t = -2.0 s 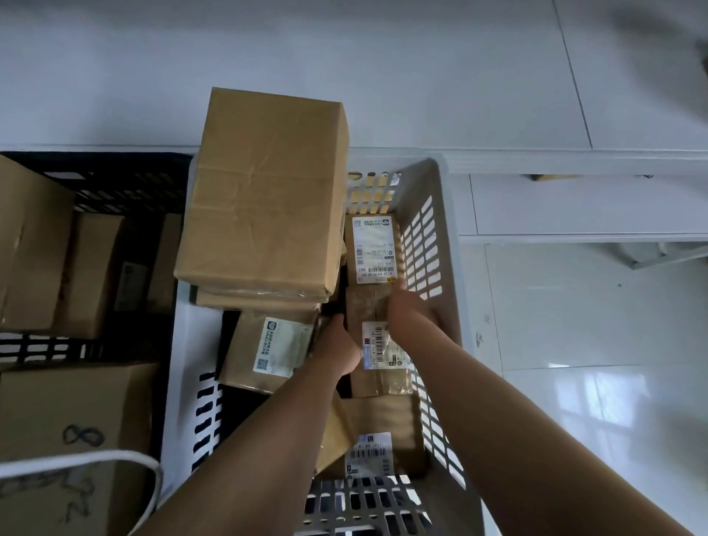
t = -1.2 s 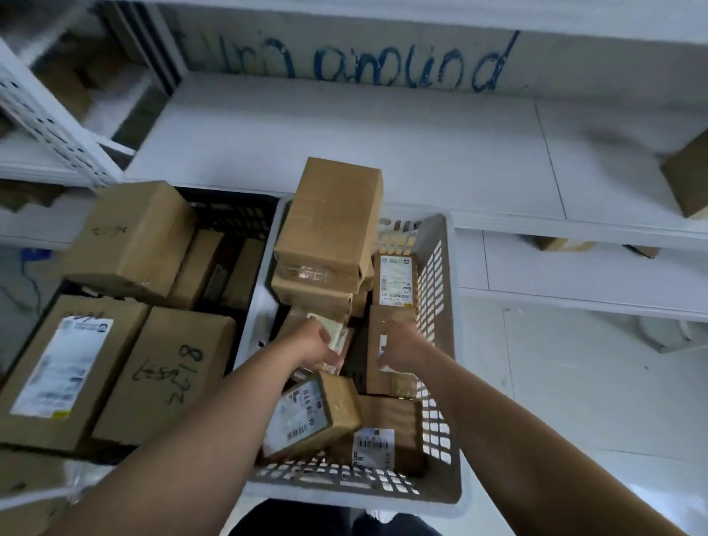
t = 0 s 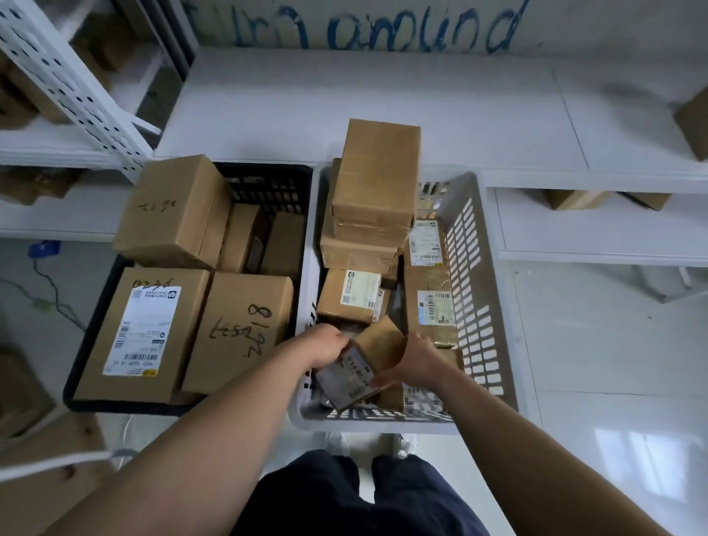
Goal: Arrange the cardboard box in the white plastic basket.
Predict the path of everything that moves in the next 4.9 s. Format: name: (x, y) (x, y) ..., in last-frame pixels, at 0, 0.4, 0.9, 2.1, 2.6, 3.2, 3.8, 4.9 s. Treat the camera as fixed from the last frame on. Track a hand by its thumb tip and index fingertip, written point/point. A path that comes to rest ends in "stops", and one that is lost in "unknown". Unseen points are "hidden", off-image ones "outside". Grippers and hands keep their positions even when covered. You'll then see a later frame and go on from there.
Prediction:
small taped cardboard box: (360, 364) (363, 375) (364, 367) (354, 385) stops
tall cardboard box with label on its taped side: (377, 177) (377, 177) (377, 177) (377, 177) (377, 177) (414, 152) (447, 193) (443, 278)
left hand: (349, 333)/(347, 352) (360, 348)/(362, 349) (346, 348)/(345, 345) (333, 359)/(328, 356) (325, 193)/(331, 210) (379, 149)/(366, 152) (410, 198)/(434, 217) (402, 285)/(411, 284)
right hand: (367, 392)/(400, 347) (365, 370)/(388, 361) (374, 349)/(379, 339) (382, 365)/(379, 365) (431, 200)/(418, 222) (444, 166)/(442, 184) (498, 189)/(473, 206) (493, 286)/(483, 279)

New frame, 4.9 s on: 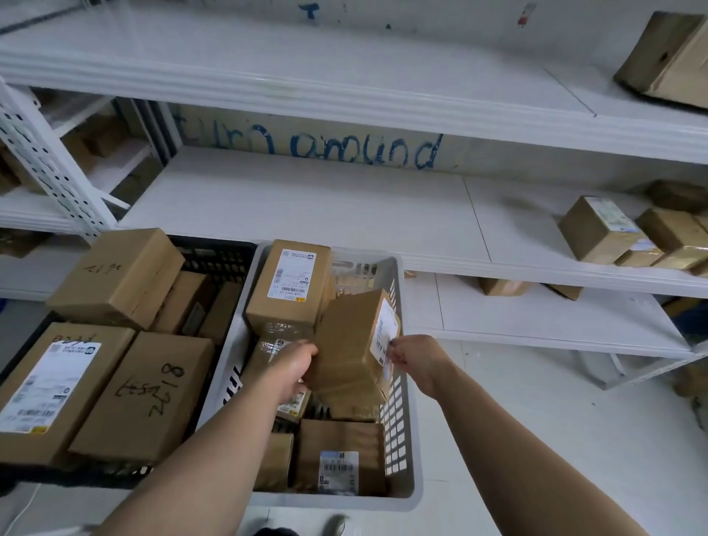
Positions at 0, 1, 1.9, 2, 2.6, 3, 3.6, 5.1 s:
tall cardboard box with label on its taped side: (354, 346) (362, 298) (364, 300) (364, 300) (365, 297) (360, 301) stops
wide cardboard box with white and yellow label: (290, 285) (290, 285) (290, 285) (290, 285) (290, 285) (290, 285) (298, 301) (339, 395)
left hand: (313, 351)/(322, 349) (348, 311)/(350, 304) (346, 323)/(342, 305) (346, 324)/(342, 306) (356, 316)/(333, 307) (296, 276)/(302, 274) (264, 286)/(263, 279) (296, 378)/(278, 372)
right hand: (394, 355)/(389, 349) (384, 317)/(373, 302) (382, 321)/(377, 306) (379, 322)/(377, 306) (378, 311)/(373, 301) (356, 293)/(351, 275) (326, 314)/(324, 306) (338, 413)/(349, 371)

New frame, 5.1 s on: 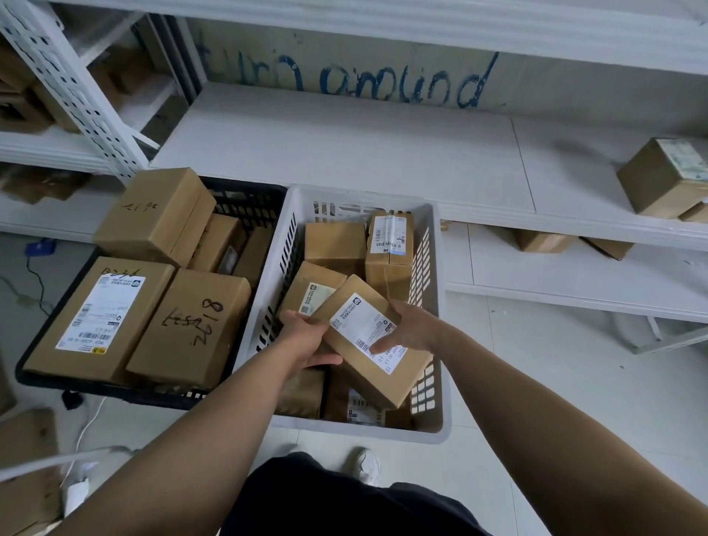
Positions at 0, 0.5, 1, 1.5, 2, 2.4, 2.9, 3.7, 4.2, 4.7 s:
wide cardboard box with white and yellow label: (371, 337) (376, 345) (378, 372) (375, 378) (375, 379) (371, 378) (374, 385) (375, 389) (371, 390) (370, 391)
left hand: (329, 319)/(311, 313) (331, 332)/(335, 356) (327, 367)/(320, 393) (331, 368)/(317, 353) (337, 340)/(325, 334) (300, 355)/(303, 350) (287, 376)/(287, 381) (282, 372)/(290, 371) (298, 365)/(301, 357) (289, 379)/(291, 373)
right hand: (370, 353)/(380, 315) (365, 361)/(372, 301) (373, 388)/(368, 320) (378, 365)/(362, 328) (368, 340)/(366, 326) (328, 332)/(337, 338) (318, 336)/(340, 338) (318, 347)/(333, 350) (310, 350)/(332, 363) (314, 334)/(337, 357)

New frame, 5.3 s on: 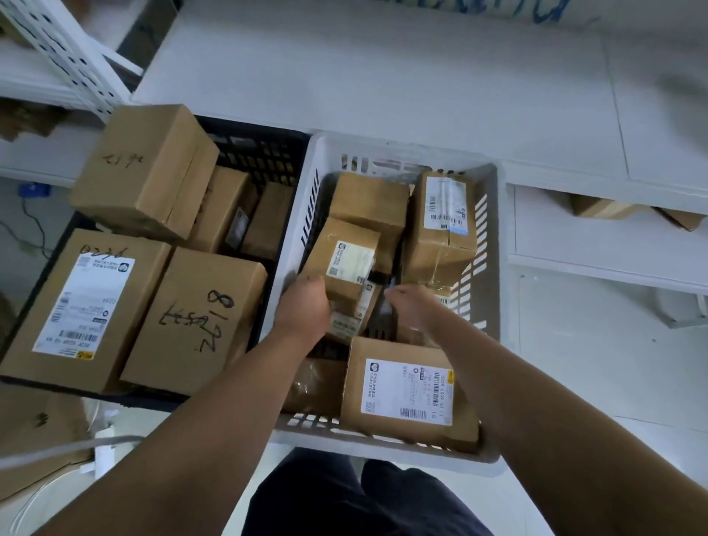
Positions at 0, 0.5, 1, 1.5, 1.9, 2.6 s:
small cardboard box with pale green label: (342, 260) (354, 284) (347, 286) stops
flat labelled cardboard box: (352, 317) (336, 319) hidden hidden hidden hidden
left hand: (318, 292)/(321, 291) (332, 278)/(327, 263) (326, 261)/(320, 279) (324, 252)/(334, 288) (320, 262)/(317, 278) (340, 205)/(319, 190)
right hand: (388, 292)/(388, 305) (373, 287)/(366, 293) (374, 293)/(366, 298) (379, 264)/(353, 284) (365, 263)/(363, 284) (383, 213)/(407, 205)

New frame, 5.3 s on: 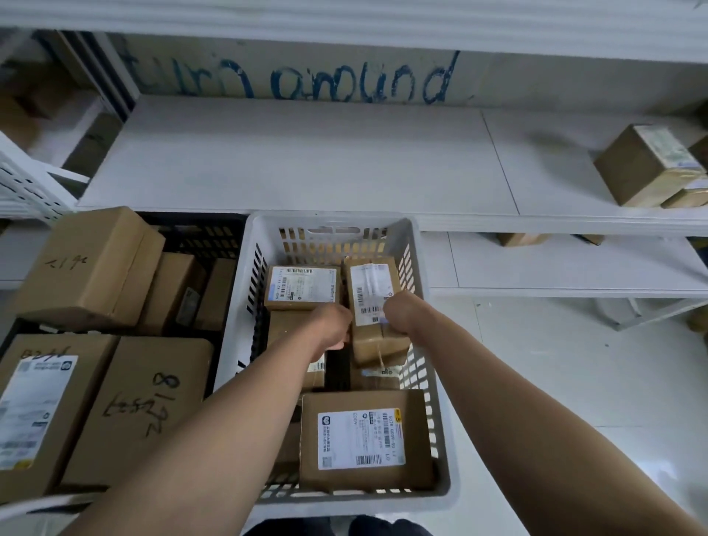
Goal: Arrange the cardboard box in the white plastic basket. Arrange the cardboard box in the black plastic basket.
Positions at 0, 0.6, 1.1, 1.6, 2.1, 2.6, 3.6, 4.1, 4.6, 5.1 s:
tall cardboard box with label on its taped side: (375, 306) (379, 330) stops
cardboard box marked 2612: (91, 267) (91, 267) (91, 267) (91, 267) (91, 267) (83, 269) (130, 245) (153, 236) (185, 247) (172, 259)
cardboard box marked 2614: (173, 292) (173, 292) (173, 292) (173, 292) (173, 292) (173, 292) (173, 292) (173, 292) (145, 284) (115, 283)
left hand: (344, 313)/(355, 319) (349, 347)/(356, 338) (347, 344)/(350, 341) (290, 302)/(303, 303) (26, 296)/(50, 280) outside (49, 229)/(58, 238) (94, 241)/(113, 237) (155, 313)/(132, 263) (139, 318)/(102, 265)

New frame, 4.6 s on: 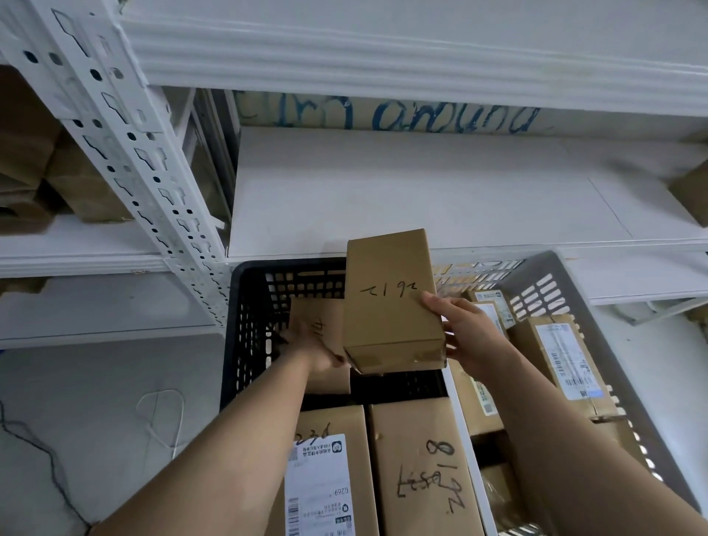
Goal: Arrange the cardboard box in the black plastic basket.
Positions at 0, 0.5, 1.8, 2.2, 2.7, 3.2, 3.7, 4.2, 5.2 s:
cardboard box marked 2612: (392, 300) (388, 314) (367, 332) stops
cardboard box marked 2614: (319, 337) (290, 339) (301, 330) (301, 331) (293, 362) (293, 362) hidden hidden hidden
labelled cardboard box marked 0236: (324, 475) (324, 475) (324, 475) (324, 475) (319, 509) (316, 481) (308, 379) (284, 340) (290, 355)
left hand: (348, 369)/(294, 315) (321, 374)/(263, 319) (296, 354)/(266, 307) (299, 345)/(264, 317) (318, 448)/(291, 440) (291, 418)/(287, 422) (279, 337)/(266, 330) (260, 340)/(252, 312) (392, 447)/(379, 435)
right hand: (420, 297)/(426, 309) (409, 306)/(419, 313) (399, 335)/(401, 316) (396, 326)/(397, 323) (352, 428)/(357, 408) (352, 397)/(356, 367) (351, 349)/(345, 307) (337, 344)/(326, 312) (458, 428)/(459, 425)

